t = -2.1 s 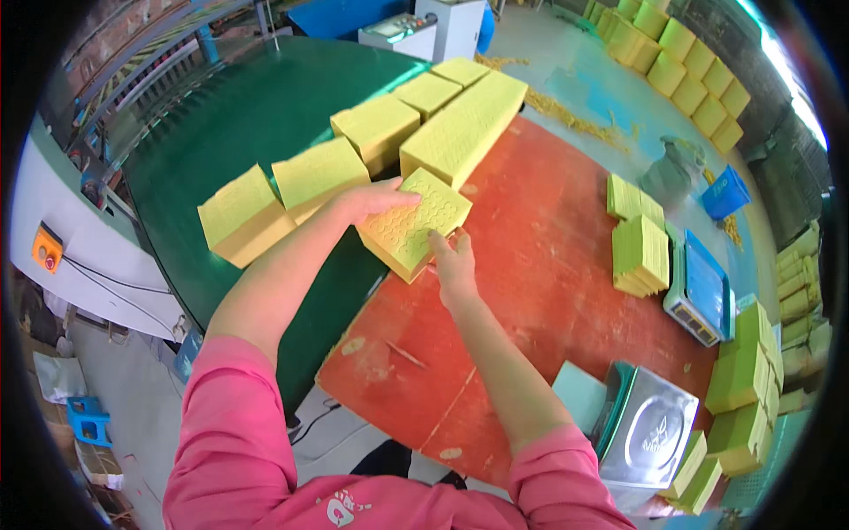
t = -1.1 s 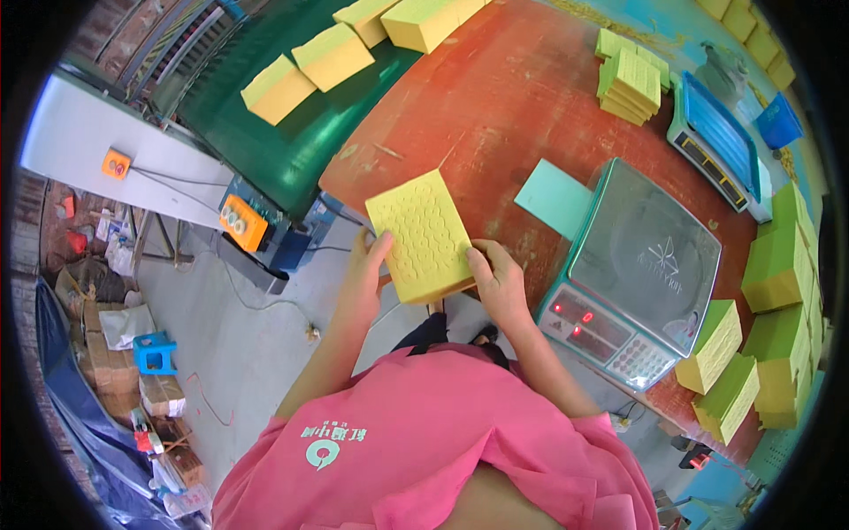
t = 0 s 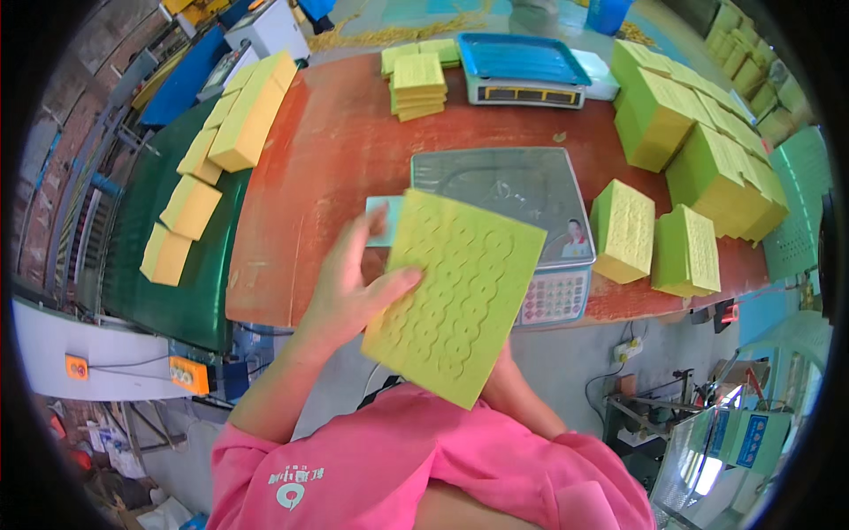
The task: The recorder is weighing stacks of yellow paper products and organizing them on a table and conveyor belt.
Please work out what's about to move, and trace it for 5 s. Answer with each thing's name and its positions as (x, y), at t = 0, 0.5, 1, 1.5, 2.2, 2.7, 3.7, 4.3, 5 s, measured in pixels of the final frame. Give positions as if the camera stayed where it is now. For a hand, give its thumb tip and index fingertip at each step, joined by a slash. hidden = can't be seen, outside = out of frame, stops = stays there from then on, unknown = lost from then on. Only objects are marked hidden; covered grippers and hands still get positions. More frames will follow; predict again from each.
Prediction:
stack of embossed yellow paper: (452, 297) (522, 193) (502, 186) (505, 202) stops
stack of embossed yellow paper: (236, 146) (236, 146) (236, 146) (252, 147) (311, 247) (302, 273) (316, 310) (516, 143) (503, 139)
left hand: (408, 270)/(397, 225) (481, 190)/(496, 185) (326, 208)/(339, 201) (223, 134)/(225, 138) (303, 225)/(327, 216) (271, 269)/(261, 254) (278, 329)/(304, 321) (460, 106)/(470, 118) (457, 115)/(466, 130)
right hand: (483, 291)/(454, 283) (552, 202)/(561, 173) (501, 192)/(503, 164) (304, 248)/(298, 241) (327, 209)/(326, 188) (331, 295)/(344, 275) (367, 329)/(381, 321) (570, 162)/(545, 157) (553, 166)/(536, 163)

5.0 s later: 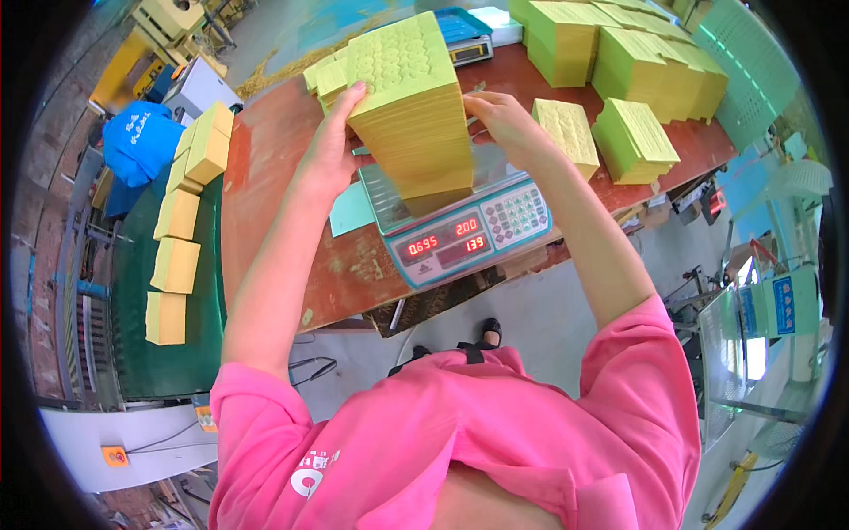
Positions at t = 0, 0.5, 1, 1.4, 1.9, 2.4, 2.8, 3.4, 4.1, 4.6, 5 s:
stack of embossed yellow paper: (406, 90) (397, 104) (417, 94) (437, 79) stops
thin bunch of yellow paper sheets: hidden hidden hidden hidden hidden hidden hidden hidden (427, 40) (466, 25) (642, 83)
left hand: (362, 84)/(380, 99) (351, 127)/(363, 123) (381, 127)/(387, 119) (347, 153)/(363, 155) (258, 258)/(270, 247) (270, 237)/(286, 226) (310, 224)/(322, 213) (351, 211)/(357, 203) (440, 77)/(428, 54) (455, 60)/(455, 34) (589, 178)/(581, 128)
right hand: (462, 99)/(451, 105) (511, 138)/(493, 134) (467, 103)/(454, 97) (524, 110)/(507, 109) (549, 108)/(531, 106) (561, 102)/(542, 101) (591, 99)/(566, 101) (575, 99)/(554, 105) (567, 123)/(552, 127) (584, 87)/(539, 89) (665, 115)/(657, 98)

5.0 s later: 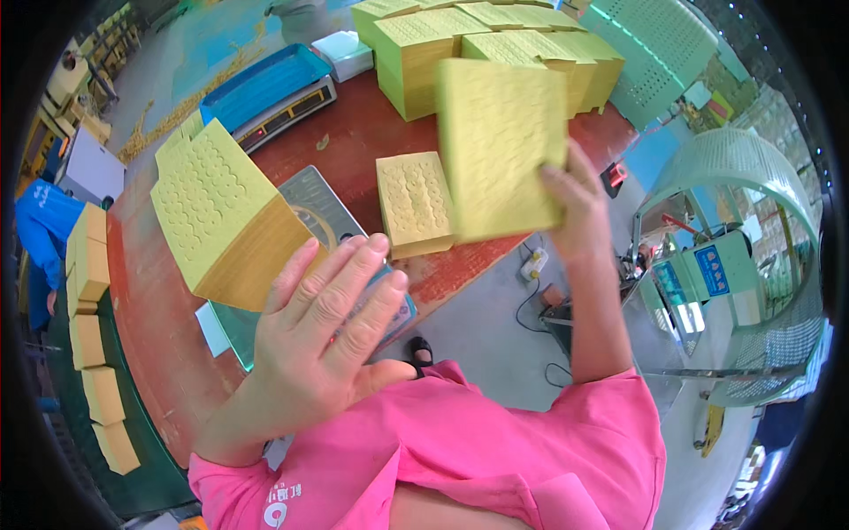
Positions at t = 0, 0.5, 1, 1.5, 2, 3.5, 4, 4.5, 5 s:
thin bunch of yellow paper sheets: (503, 146) (523, 163) (511, 167) (511, 167) (511, 167) hidden hidden hidden hidden
small wad of yellow paper sheets: (210, 199) (210, 199) (210, 199) (210, 199) (195, 195) (536, 153) (525, 156) (522, 153) (526, 159)
left hand: (410, 353)/(394, 282) (388, 326)/(370, 287) (205, 388)/(204, 359) (184, 324)/(161, 294) (217, 265)/(201, 238) (522, 180)/(514, 179) (525, 187)/(494, 175) (516, 189)/(489, 180) (515, 208)/(483, 172)
right hand: (542, 169)/(531, 139) (547, 161)/(537, 148) (538, 153)/(533, 126) (385, 213)/(363, 183) (317, 228)/(296, 188) (563, 161)/(552, 147) (551, 161)/(541, 148) (557, 154)/(549, 141) (556, 164)/(554, 153)

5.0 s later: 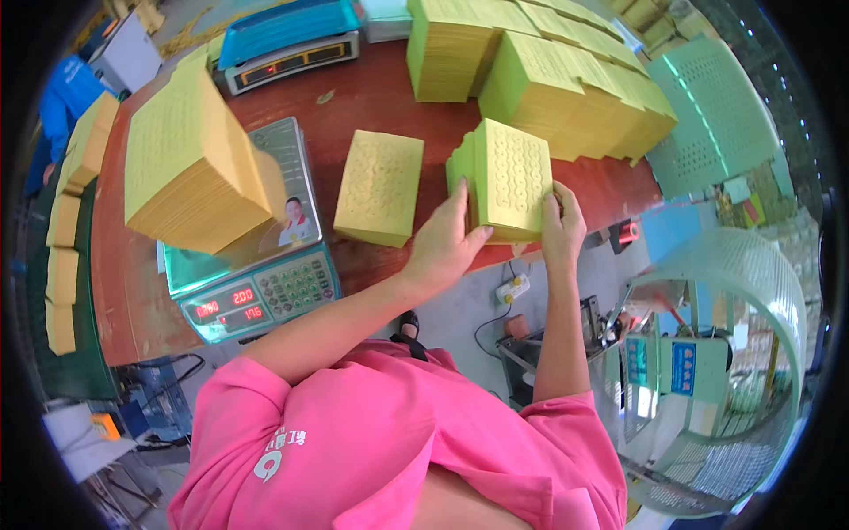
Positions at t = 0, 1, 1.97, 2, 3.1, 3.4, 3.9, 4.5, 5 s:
few embossed yellow paper sheets: hidden (528, 172) (145, 107) (141, 109) (167, 134) (162, 141) (162, 141) (162, 141) (178, 142)
left hand: (484, 229)/(462, 179) (499, 204)/(502, 199) (110, 158)/(121, 171) (105, 151)/(114, 163) (140, 157)/(143, 172) (117, 208)/(126, 219) (124, 261)/(138, 266) (97, 204)/(109, 197) (148, 142)/(174, 141)
right hand: (552, 197)/(554, 185) (570, 237)/(566, 222) (237, 97)/(240, 74) (215, 90)/(219, 70) (214, 103)/(215, 88) (283, 100)/(282, 80) (323, 163)/(305, 152) (309, 161)/(294, 149) (247, 123)/(244, 123)

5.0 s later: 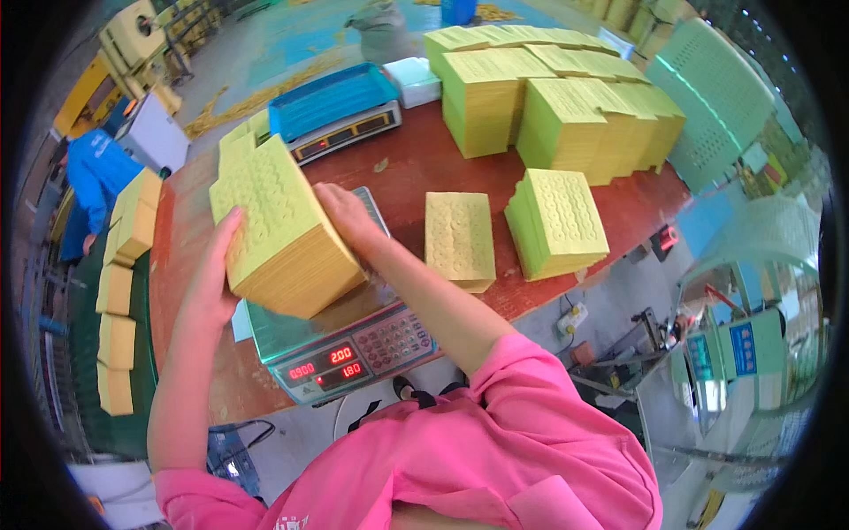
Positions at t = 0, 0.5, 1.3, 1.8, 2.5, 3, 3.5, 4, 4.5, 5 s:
stack of embossed yellow paper: (318, 269) (351, 295) (262, 343) (222, 347) (213, 318) (197, 324) (191, 325) (213, 319) (210, 320) (215, 303)
stack of embossed yellow paper: (272, 223) (292, 262) (200, 398) (183, 387) (172, 362) (162, 360) (155, 361) (174, 358) (169, 360) (171, 347)
few embossed yellow paper sheets: (263, 209) (277, 251) hidden hidden hidden hidden hidden hidden hidden hidden
left hand: (240, 208)/(260, 208) (252, 248)/(281, 247) (198, 407)/(202, 384) (177, 400)/(178, 386) (160, 376)/(160, 362) (151, 368)/(159, 353) (144, 361)/(143, 348) (168, 375)/(174, 361) (154, 366)/(161, 350) (162, 373)/(166, 354)
right hand: (325, 190)/(319, 191) (407, 310)/(397, 300) (245, 349)/(248, 337) (206, 332)/(220, 340) (202, 316)/(206, 304) (176, 321)/(181, 299) (172, 317)/(181, 295) (201, 311)/(204, 302) (198, 304)/(200, 292) (202, 318)/(206, 305)

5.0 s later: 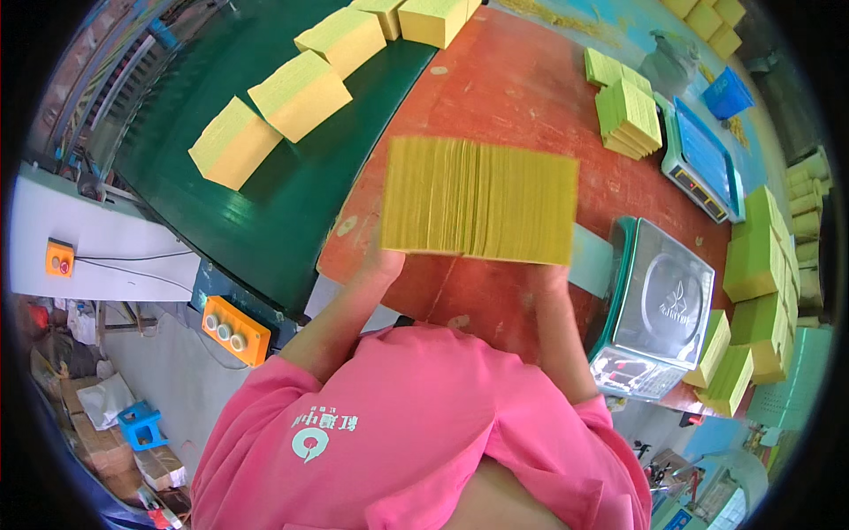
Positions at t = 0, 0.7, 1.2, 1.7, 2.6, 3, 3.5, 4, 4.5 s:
stack of embossed yellow paper: (525, 204) (533, 208) (496, 204) (505, 207) (494, 245) (492, 243) (608, 325) (679, 459) (724, 454)
stack of embossed yellow paper: (430, 196) (420, 200) (408, 198) (420, 203) (412, 240) (412, 237) (562, 279) (688, 423) (732, 424)
few embossed yellow paper sheets: hidden hidden hidden hidden hidden hidden hidden (692, 408) (734, 420)
left hand: (380, 214)/(399, 192) (371, 220)/(391, 196) (375, 216)/(387, 204) (390, 212)/(400, 196) (379, 212)/(387, 227) (376, 216)/(389, 211) (566, 281)/(571, 202) (715, 426)/(707, 415) (753, 421)/(748, 412)
right hand: (535, 222)/(529, 203) (546, 223)/(531, 204) (536, 222)/(525, 204) (545, 214)/(531, 201) (539, 244)/(523, 245) (529, 238)/(515, 234) (610, 320)/(595, 308) (660, 449)/(663, 435) (705, 460)/(711, 444)

